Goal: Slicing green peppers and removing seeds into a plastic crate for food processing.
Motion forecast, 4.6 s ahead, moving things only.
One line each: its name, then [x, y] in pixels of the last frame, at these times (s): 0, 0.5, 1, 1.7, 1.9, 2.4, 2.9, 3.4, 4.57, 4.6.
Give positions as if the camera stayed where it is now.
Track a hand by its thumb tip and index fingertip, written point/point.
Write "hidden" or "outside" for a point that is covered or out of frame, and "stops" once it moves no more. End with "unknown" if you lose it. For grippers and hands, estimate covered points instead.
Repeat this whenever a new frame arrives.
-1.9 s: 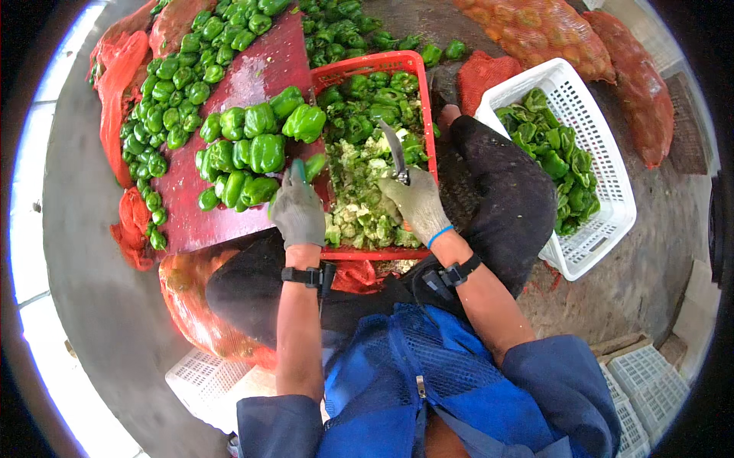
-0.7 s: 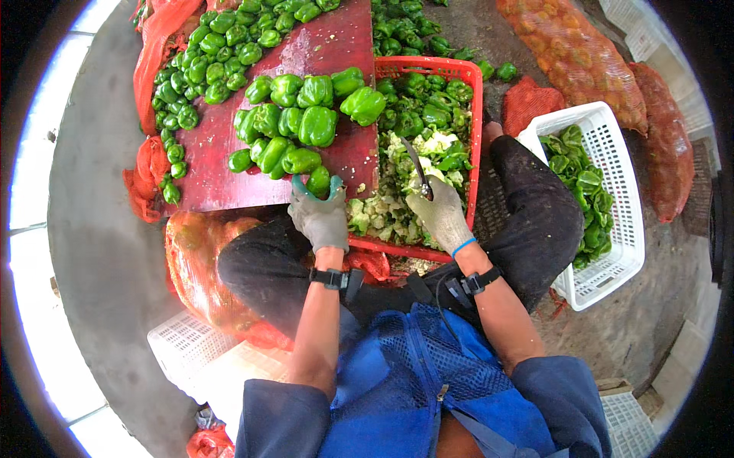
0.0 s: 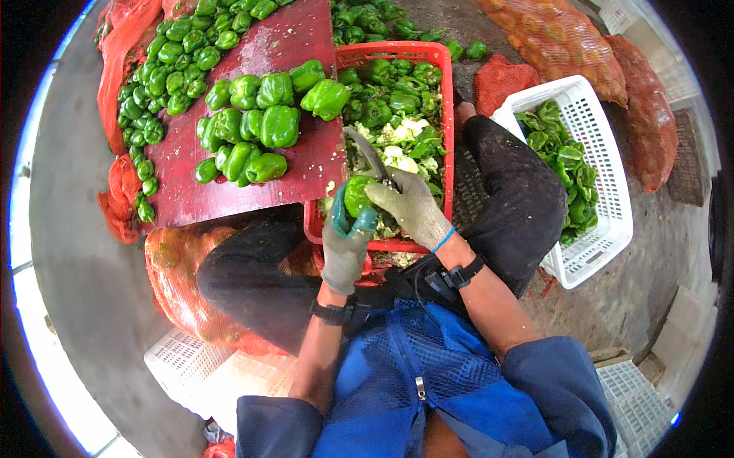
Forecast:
curved knife: [375, 163] [381, 166] [384, 161] [379, 203] [376, 211] [372, 217] [361, 198] [349, 179] [407, 147] [406, 149]
small green pepper piece: [359, 196] [357, 196] [366, 195] [353, 201] [353, 202] [352, 207] [352, 208] [344, 204] [331, 212] [322, 205]
left hand: [374, 213]/[359, 184] [361, 210]/[356, 189] [375, 210]/[353, 179] [347, 215]/[342, 182] [347, 217]/[341, 183] [344, 215]/[336, 186] [339, 210]/[336, 191] [342, 207]/[326, 183] [325, 223]/[316, 179] [322, 221]/[310, 176]
right hand: [369, 188]/[367, 187] [379, 197]/[381, 193] [379, 190]/[379, 195] [378, 215]/[381, 191] [374, 228]/[371, 185] [374, 228]/[367, 187] [367, 219]/[363, 195] [362, 218]/[371, 219] [390, 165]/[405, 173] [390, 168]/[404, 177]

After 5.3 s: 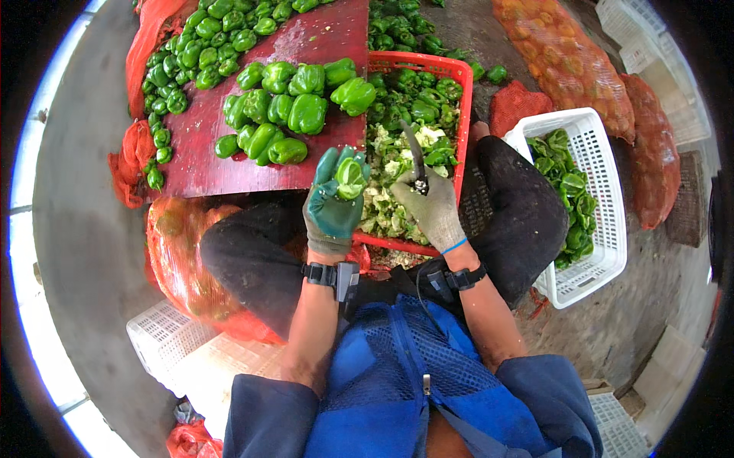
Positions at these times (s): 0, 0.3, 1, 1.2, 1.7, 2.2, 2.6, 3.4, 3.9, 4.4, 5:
curved knife: [416, 160] [395, 175] [419, 170] [425, 168] [367, 187] hidden hidden hidden [325, 158] [341, 167] [408, 148]
small green pepper piece: [350, 177] [381, 186] [486, 154] hidden hidden hidden hidden hidden hidden hidden hidden
green bell pepper: [287, 151] [287, 151] [287, 151] [287, 151] [287, 151] [287, 151] [287, 151] [307, 166] [293, 188] [325, 201] [302, 185]
left hand: [332, 184]/[334, 148] [366, 193]/[369, 159] [453, 162]/[462, 142] [513, 189]/[514, 140] [268, 196]/[252, 186] [285, 184]/[271, 172] [297, 175]/[280, 159] [321, 172]/[300, 154] [298, 193]/[289, 175] [339, 208]/[331, 182] [305, 196]/[289, 171]
right hand: [398, 186]/[401, 189] [384, 199]/[393, 192] [407, 186]/[400, 186] [417, 174]/[405, 170] [357, 190]/[371, 189] [318, 178]/[323, 172] [333, 183]/[336, 177] [341, 197]/[349, 201] [324, 178]/[340, 174] [348, 191]/[358, 183] [385, 156]/[410, 141]

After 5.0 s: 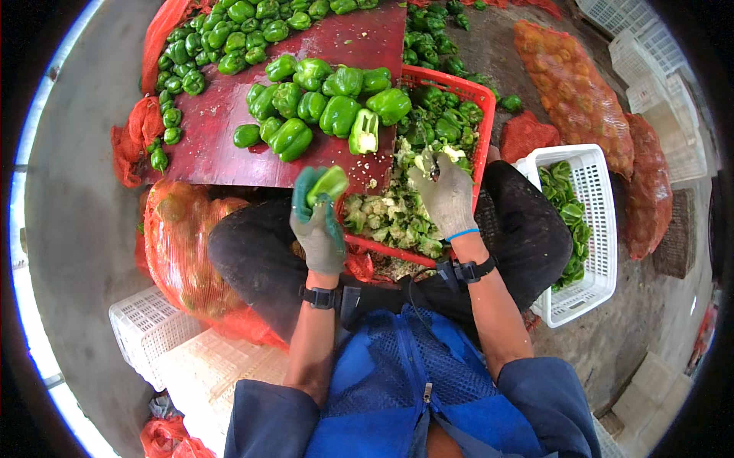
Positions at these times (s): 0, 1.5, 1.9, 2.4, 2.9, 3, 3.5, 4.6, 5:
curved knife: [432, 164] [442, 180] [417, 216] [416, 211] [403, 192] [403, 189] [396, 193] [435, 181] [425, 163]
green pepper half: [364, 132] [425, 176] [394, 212] [386, 208] [397, 223] [404, 222] [387, 220] [374, 214] [361, 210]
left hand: [328, 197]/[314, 170] [387, 184]/[402, 170] [374, 208]/[396, 190] [383, 209]/[393, 187] [409, 225]/[397, 198] [412, 226]/[405, 200] [396, 217]/[395, 200] [349, 202]/[368, 178] [325, 192]/[361, 173]
right hand: [411, 169]/[435, 157] [424, 202]/[441, 180] [418, 231]/[413, 203] [399, 216]/[421, 212] [399, 221]/[401, 218] [400, 220]/[398, 216] [402, 224]/[402, 215] [424, 210]/[416, 214] [408, 201]/[424, 199]

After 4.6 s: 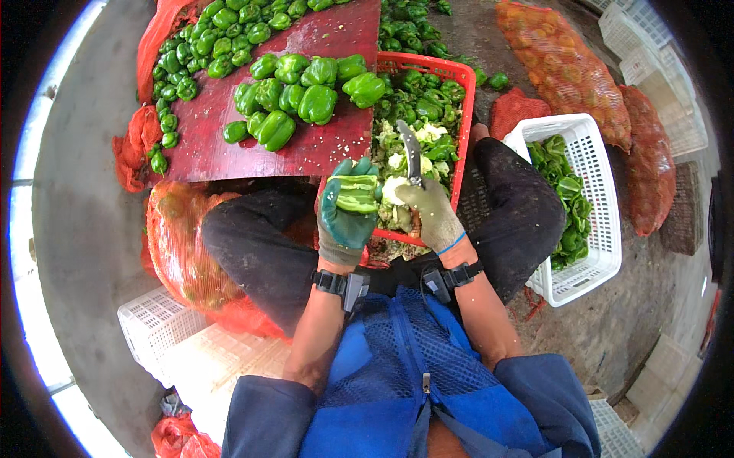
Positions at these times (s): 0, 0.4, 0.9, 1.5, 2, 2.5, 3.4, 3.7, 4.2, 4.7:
curved knife: [412, 157] [401, 140] [381, 168] [428, 153] [425, 133] [422, 115] [328, 125] [317, 151] [351, 122] [350, 187]
large green bell pepper: [364, 89] [364, 89] [364, 89] [364, 89] [359, 87] [395, 126] [341, 137] [327, 154] [321, 166] [326, 164]
green pepper half: [356, 194] [343, 190] [360, 200] [314, 160] [303, 151] [334, 141] hidden hidden hidden hidden
left hand: [329, 183]/[347, 160] [306, 175]/[340, 156] [334, 185]/[366, 170] [321, 151]/[309, 133] [320, 145]/[308, 132] [329, 129]/[330, 110] [317, 170]/[303, 145] [324, 173]/[308, 150] [327, 187]/[305, 163] [328, 186]/[305, 161]
right hand: [403, 185]/[396, 191] [385, 177]/[404, 176] [369, 204]/[376, 204] [407, 170]/[415, 184] [355, 100]/[375, 73] [393, 131]/[413, 134] [351, 157]/[355, 123] [338, 172]/[332, 136] [331, 157]/[330, 151] [351, 195]/[356, 181]

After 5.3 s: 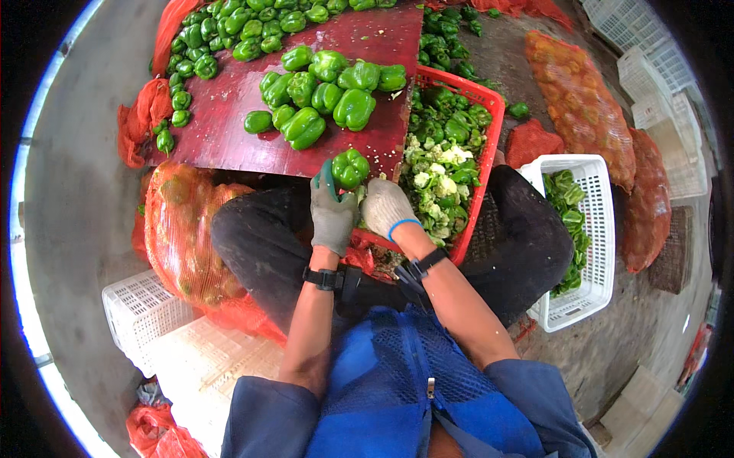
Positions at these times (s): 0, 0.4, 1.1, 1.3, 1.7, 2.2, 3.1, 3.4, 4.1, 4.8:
curved knife: hidden hidden [360, 142] [350, 154] [376, 209] [376, 167] hidden hidden hidden [469, 137]
large green bell pepper: [350, 169] [354, 175] [333, 190] [336, 189] [335, 188] [366, 194] [383, 205] [382, 210] [390, 196] [384, 204]
left hand: [347, 192]/[329, 161] [348, 180]/[333, 164] [314, 190]/[328, 177] [332, 191]/[334, 172] [347, 193]/[330, 170] [365, 199]/[364, 174] [381, 205]/[386, 187] [369, 196]/[378, 186] [390, 200]/[390, 181] [358, 196]/[387, 177]
right hand: [369, 199]/[370, 197] [373, 212]/[374, 206] [363, 169]/[376, 166] [354, 189]/[370, 178] [383, 228]/[394, 216] [369, 207]/[390, 186] [394, 206]/[398, 191] [396, 205]/[397, 191] [411, 203]/[411, 185] [455, 153]/[444, 158]

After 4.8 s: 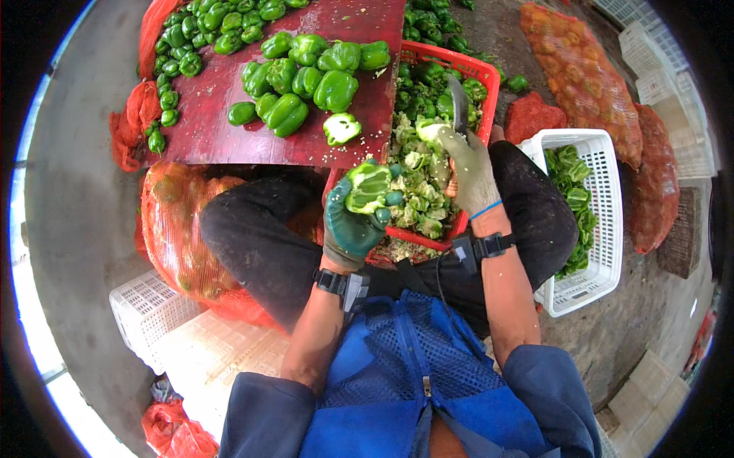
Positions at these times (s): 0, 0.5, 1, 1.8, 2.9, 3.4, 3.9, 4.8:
curved knife: [459, 112] [381, 150] [375, 135] [384, 145] [425, 159] [417, 176] [410, 170] [421, 158]
large green bell pepper: [368, 188] [372, 185] [314, 153] [300, 161] hidden hidden hidden hidden
wide green pepper half: [342, 128] [342, 128] [342, 128] [363, 165] [391, 206] [388, 210] [398, 203] [375, 191]
left hand: [343, 180]/[373, 159] [373, 192]/[373, 167] [320, 162]/[309, 132] [276, 160]/[294, 141] [410, 223]/[402, 179] [382, 194]/[388, 175] [408, 201]/[399, 174] [357, 177]/[359, 155]
right hand: [443, 129]/[434, 135] [373, 181]/[387, 187] [363, 142]/[380, 130] [365, 173]/[384, 165] [407, 186]/[432, 189] [393, 200]/[395, 197] [401, 195]/[393, 186] [405, 180]/[416, 181]

